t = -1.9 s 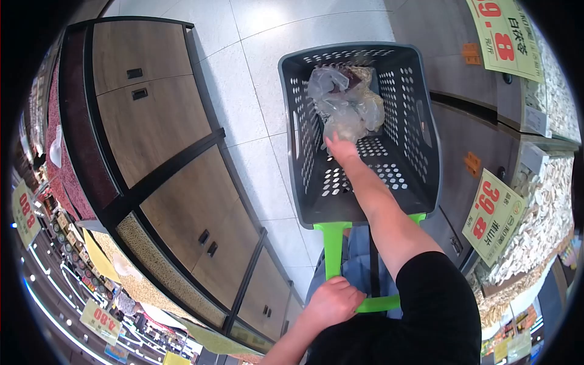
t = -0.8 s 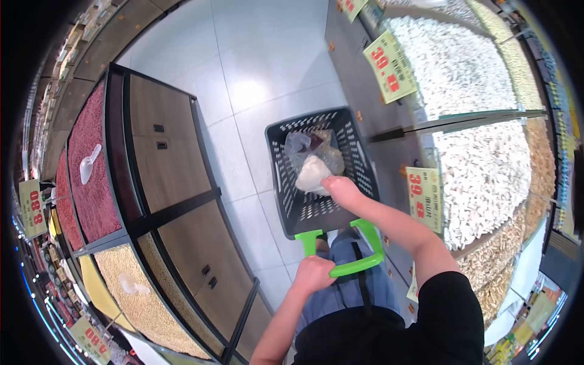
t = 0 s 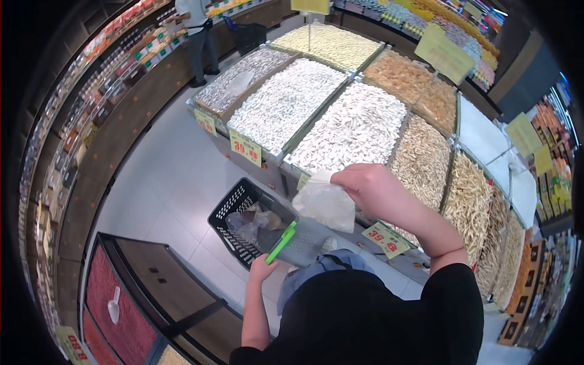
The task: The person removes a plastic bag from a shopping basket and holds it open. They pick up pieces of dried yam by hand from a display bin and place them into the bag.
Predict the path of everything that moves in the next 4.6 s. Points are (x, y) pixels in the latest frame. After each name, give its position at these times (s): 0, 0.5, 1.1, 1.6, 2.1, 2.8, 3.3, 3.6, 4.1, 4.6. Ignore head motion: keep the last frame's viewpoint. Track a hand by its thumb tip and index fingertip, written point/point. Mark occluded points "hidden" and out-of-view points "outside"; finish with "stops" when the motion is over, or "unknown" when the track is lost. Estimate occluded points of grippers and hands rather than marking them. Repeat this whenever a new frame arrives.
clear plastic bag: (325, 203) (421, 222) (402, 156) (363, 163) (357, 152) (366, 137) (371, 128) (367, 138) (365, 150) (366, 151)
dark shopping basket with green handle: (255, 225) (247, 213) stops
left hand: (279, 262)/(271, 261) (304, 208)/(324, 211) (341, 165)/(354, 163) (343, 166)/(362, 167) (342, 145)/(362, 152) (347, 132)/(362, 142) (350, 119)/(360, 124) (346, 131)/(354, 136) (343, 145)/(352, 149) (352, 136)/(358, 147)
right hand: (347, 189)/(337, 183) (437, 200)/(433, 193) (402, 120)/(396, 116) (372, 118)/(368, 118) (369, 135)/(357, 140) (376, 127)/(363, 128) (381, 119)/(368, 118) (376, 131)/(362, 129) (376, 144)/(361, 142) (372, 136)/(361, 142)

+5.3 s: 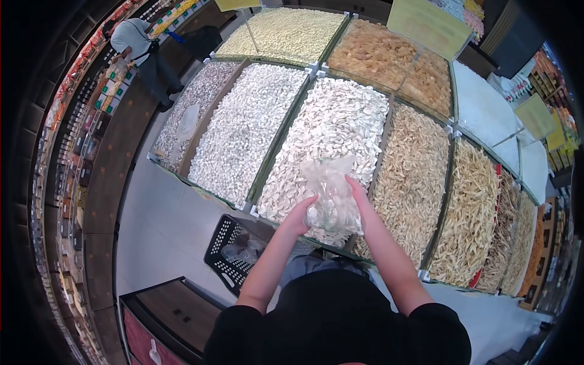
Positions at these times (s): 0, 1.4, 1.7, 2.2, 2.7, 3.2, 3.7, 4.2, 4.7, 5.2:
clear plastic bag: (332, 196) (340, 205) (337, 210) (339, 190) (339, 202) (338, 194) (342, 180) (350, 196) (346, 208) (361, 208)
left hand: (315, 196)/(326, 197) (320, 199)/(333, 198) (321, 203)/(331, 202) (313, 182)/(326, 179) (323, 199)/(333, 198) (325, 203)/(331, 201) (327, 168)/(335, 162) (320, 207)/(313, 189) (320, 232)/(317, 215) (334, 225)/(331, 208)
right hand: (346, 176)/(328, 182) (360, 186)/(340, 189) (353, 202)/(338, 205) (362, 174)/(346, 175) (355, 194)/(342, 193) (356, 196)/(352, 197) (367, 164)/(361, 151) (381, 198)/(376, 184) (378, 223)/(378, 210) (378, 226)/(390, 206)

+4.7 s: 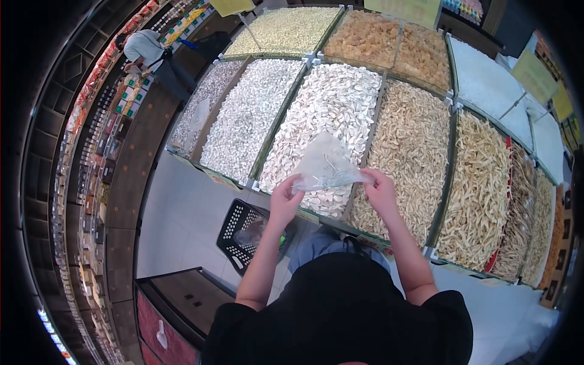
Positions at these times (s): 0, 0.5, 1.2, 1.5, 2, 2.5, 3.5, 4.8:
clear plastic bag: (327, 166) (332, 157) (328, 142) (324, 143) (339, 150) (346, 164) (310, 165) (418, 313)
left hand: (302, 190)/(299, 174) (310, 177)/(308, 162) (297, 194)/(290, 175) (296, 176)/(294, 169) (300, 168)/(302, 163) (285, 160)/(302, 168) (293, 156)/(306, 151) (400, 321)/(404, 315)
right hand: (362, 182)/(362, 169) (348, 171)/(353, 147) (353, 122)/(354, 123) (354, 132)/(355, 132) (390, 152)/(384, 147) (394, 178)/(390, 169) (327, 212)/(330, 211) (425, 319)/(416, 308)

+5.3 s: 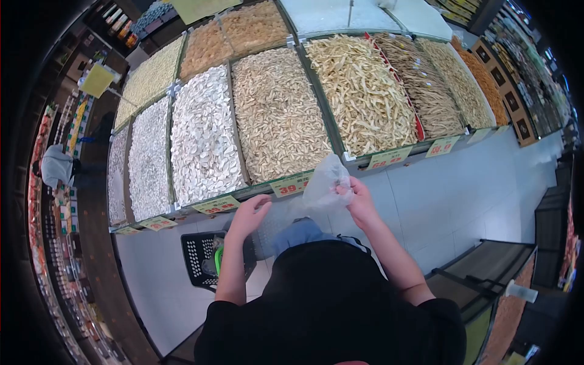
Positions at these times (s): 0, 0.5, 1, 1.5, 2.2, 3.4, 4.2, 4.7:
clear plastic bag: (328, 184) (245, 196) (224, 263) (253, 246) (338, 213) (379, 158) (378, 119) (391, 113)
dark shopping basket with green handle: (210, 260) (212, 259) (213, 261) (227, 261) (277, 249) (310, 221) stops
left hand: (270, 207)/(268, 198) (223, 257)/(214, 260) (224, 271)/(224, 274) (247, 264)/(246, 267) (316, 238)/(311, 243) (367, 163)/(366, 172) (367, 121)/(365, 129) (358, 123)/(348, 123)
right hand: (338, 187)/(334, 182) (250, 192)/(247, 190) (225, 257)/(224, 258) (257, 240)/(256, 239) (345, 205)/(341, 204) (382, 157)/(378, 155) (386, 109)/(384, 106) (406, 96)/(401, 92)

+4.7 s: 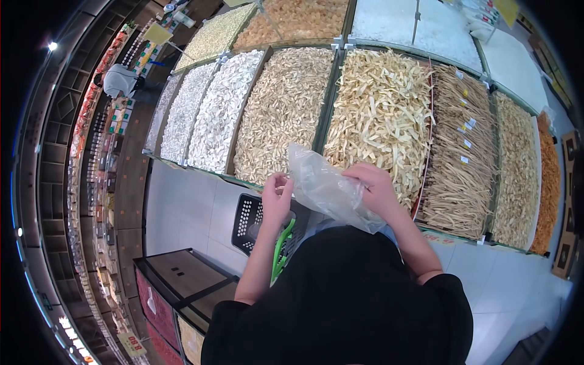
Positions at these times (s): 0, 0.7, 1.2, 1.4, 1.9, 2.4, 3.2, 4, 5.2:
clear plastic bag: (330, 190) (340, 187) (331, 179) (329, 175) (345, 198) (351, 196) (303, 176) (298, 164) (301, 163)
left hand: (292, 182)/(285, 176) (278, 183)/(290, 182) (272, 190)/(277, 190) (267, 190)/(271, 190) (287, 179)/(306, 188) (306, 165)/(320, 162) (252, 161)/(259, 159) (261, 155)/(265, 154) (263, 166)/(268, 171)
right hand: (351, 182)/(346, 174) (366, 168)/(364, 162) (375, 158)/(373, 152) (375, 159)/(372, 153) (375, 176)/(370, 169) (379, 189)/(370, 183) (337, 175)/(336, 174) (330, 171)/(346, 158) (351, 163)/(351, 162)

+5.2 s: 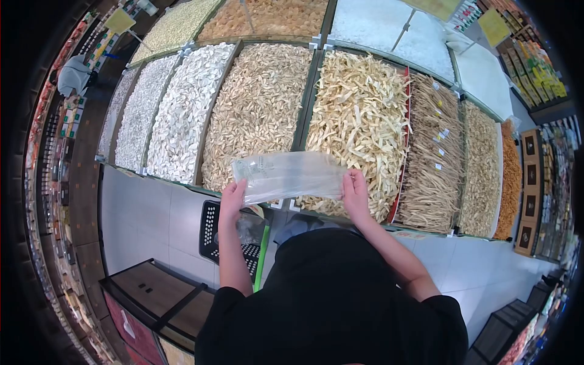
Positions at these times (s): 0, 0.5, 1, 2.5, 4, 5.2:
clear plastic bag: (289, 176) (284, 194) (282, 194) (284, 193) (289, 157) (315, 163)
left hand: (243, 179)/(249, 184) (233, 172)/(247, 183) (233, 173)/(235, 164) (238, 161)/(243, 161) (316, 177)/(302, 169) (310, 165)/(305, 177)
right hand: (345, 177)/(344, 176) (324, 204)/(325, 204) (349, 172)/(338, 178) (329, 216)/(322, 195) (318, 147)/(317, 145) (387, 141)/(388, 138)

